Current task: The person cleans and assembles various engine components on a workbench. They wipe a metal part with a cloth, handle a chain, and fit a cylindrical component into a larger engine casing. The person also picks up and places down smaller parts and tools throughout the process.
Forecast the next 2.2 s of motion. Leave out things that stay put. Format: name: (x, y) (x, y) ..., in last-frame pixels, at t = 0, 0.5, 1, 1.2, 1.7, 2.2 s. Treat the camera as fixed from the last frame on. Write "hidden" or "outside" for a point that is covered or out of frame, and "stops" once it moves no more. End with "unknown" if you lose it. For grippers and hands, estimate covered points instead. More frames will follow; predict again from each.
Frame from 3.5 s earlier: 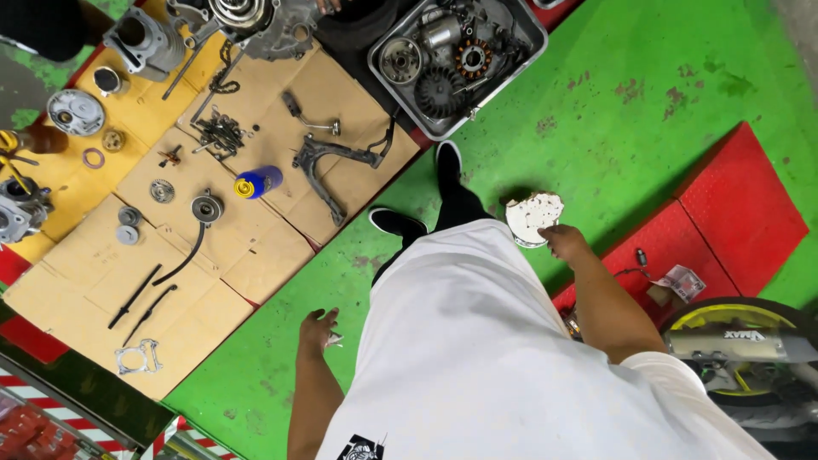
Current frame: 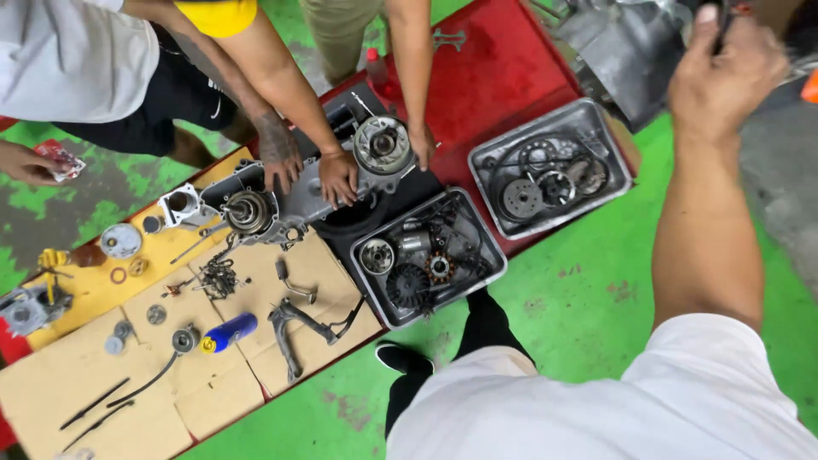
grey metal engine casing half: (629, 54) (547, 180) (458, 318) (354, 373) (232, 433) (197, 453)
crumpled white cloth: hidden outside outside outside (235, 459) outside

